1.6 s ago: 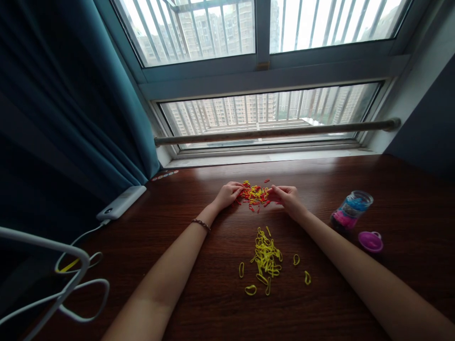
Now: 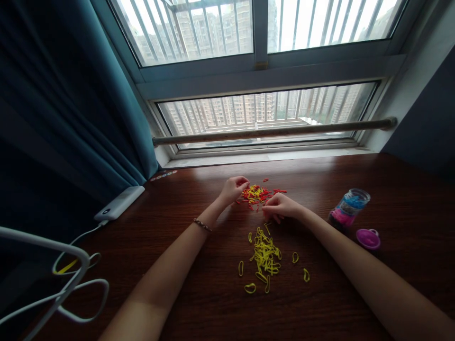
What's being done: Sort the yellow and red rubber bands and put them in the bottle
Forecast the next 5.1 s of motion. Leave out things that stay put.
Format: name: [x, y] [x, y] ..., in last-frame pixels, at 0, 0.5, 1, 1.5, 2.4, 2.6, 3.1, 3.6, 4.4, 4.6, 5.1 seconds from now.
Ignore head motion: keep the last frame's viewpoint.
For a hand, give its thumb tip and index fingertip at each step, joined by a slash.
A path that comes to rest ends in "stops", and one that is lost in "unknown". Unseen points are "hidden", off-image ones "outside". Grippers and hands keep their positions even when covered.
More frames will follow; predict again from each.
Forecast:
left hand: [250, 186]/[251, 188] [244, 185]/[248, 182] [237, 178]/[242, 178] [247, 207]/[249, 205] [242, 185]/[245, 182] [243, 187]/[247, 184] [242, 186]/[244, 185] [255, 217]/[258, 217] [244, 193]/[243, 192] stops
right hand: [263, 210]/[265, 219] [260, 191]/[261, 200] [257, 188]/[255, 188] [256, 189]/[253, 191] [261, 206]/[260, 215] [258, 188]/[256, 195] [263, 188]/[261, 188] [263, 190]/[259, 187] [263, 215]/[257, 215] [256, 196]/[254, 196] [258, 191]/[255, 190]

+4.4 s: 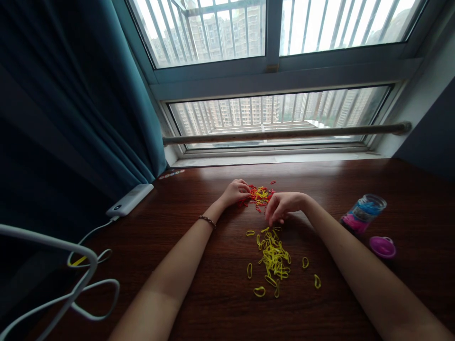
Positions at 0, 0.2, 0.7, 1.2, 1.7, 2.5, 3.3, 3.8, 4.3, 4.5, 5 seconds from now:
left hand: [251, 195]/[250, 193] [252, 195]/[251, 194] [251, 195]/[250, 195] [254, 189]/[253, 189] [265, 224]/[263, 223] [264, 215]/[263, 219] [256, 196]/[258, 195] [254, 195]/[255, 197] [253, 195]/[256, 193] [253, 195]/[255, 193] [259, 207]/[261, 206]
right hand: [273, 217]/[266, 217] [265, 198]/[262, 198] [266, 193]/[262, 191] [267, 199]/[262, 197] [266, 190]/[266, 190] [265, 193]/[265, 191] [267, 190]/[264, 190] [266, 192]/[264, 192] [266, 191]/[264, 192] [263, 195]/[261, 194] [265, 196]/[263, 195]

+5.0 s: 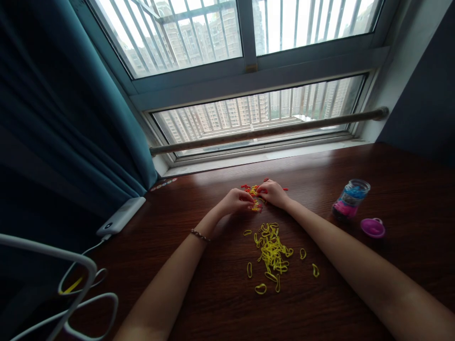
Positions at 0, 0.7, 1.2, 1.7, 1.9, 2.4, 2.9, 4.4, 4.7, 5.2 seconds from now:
left hand: [254, 206]/[255, 204] [250, 226]/[253, 226] [256, 214]/[259, 211] [256, 218]/[256, 218] [256, 223]/[254, 225] [253, 202]/[253, 207] [247, 199]/[254, 196] [244, 197]/[251, 196] [247, 197]/[248, 195] [255, 224]/[256, 224]
right hand: [259, 194]/[257, 193] [259, 189]/[257, 189] [259, 189]/[258, 189] [260, 189]/[258, 189] [260, 187]/[258, 188] [262, 207]/[258, 208] [258, 192]/[255, 192] [264, 213]/[259, 217] [257, 191]/[257, 192] [259, 198]/[260, 197]

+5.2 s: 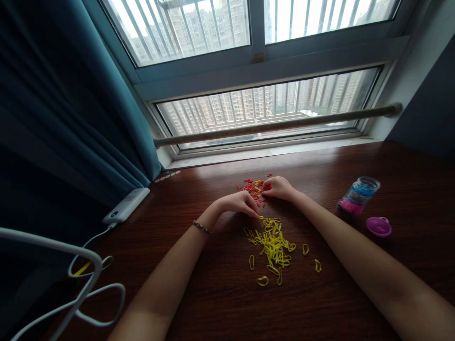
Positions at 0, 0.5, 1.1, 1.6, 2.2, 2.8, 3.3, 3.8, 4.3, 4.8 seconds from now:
left hand: [258, 218]/[259, 219] [256, 195]/[259, 193] [252, 190]/[258, 188] [245, 183]/[248, 180] [257, 221]/[263, 222] [247, 191]/[253, 190] [245, 194]/[255, 193] [247, 188]/[250, 185] [245, 185]/[247, 182] [262, 210]/[266, 206]
right hand: [262, 193]/[263, 192] [261, 188]/[263, 189] [261, 184]/[262, 185] [267, 223]/[264, 224] [261, 190]/[258, 190] [264, 182]/[260, 184] [264, 181]/[261, 183] [263, 180]/[261, 180] [276, 215]/[267, 218] [266, 194]/[271, 194]

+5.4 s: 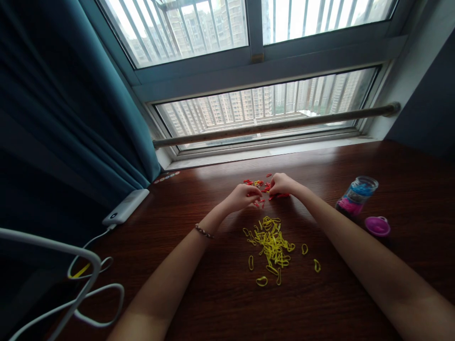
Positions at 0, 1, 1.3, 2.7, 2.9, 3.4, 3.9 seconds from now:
left hand: [260, 198]/[263, 199] [251, 196]/[259, 191] [250, 188]/[257, 182] [251, 193]/[256, 190] [250, 193]/[254, 190] [248, 188]/[252, 186] [249, 189]/[252, 188]
right hand: [271, 194]/[271, 193] [266, 181]/[266, 178] [264, 186]/[264, 184] [265, 188]/[260, 191] [265, 189]/[261, 191] [263, 185]/[261, 179] [264, 204]/[260, 204]

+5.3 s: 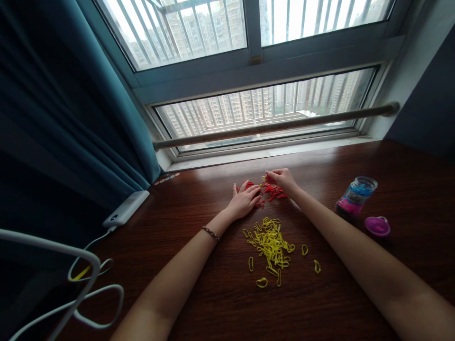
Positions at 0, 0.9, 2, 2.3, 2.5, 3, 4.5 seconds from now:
pile of yellow rubber bands: [272, 242] [272, 242] [271, 244] [275, 257] [277, 253] [275, 255] [278, 252]
yellow rubber band: [262, 282] [262, 282] [262, 282] [262, 282] [262, 282] hidden [265, 293]
left hand: [261, 197]/[263, 190] [264, 199]/[264, 199] [250, 232]/[254, 220] [264, 250]/[273, 237] [253, 240]/[259, 235] [268, 287]/[273, 285] [265, 299]/[267, 303]
right hand: [265, 172]/[266, 178] [266, 180]/[265, 186] [273, 224]/[267, 217] [278, 254]/[265, 241] [299, 237]/[289, 238] [301, 259]/[294, 266] [290, 298]/[281, 297]

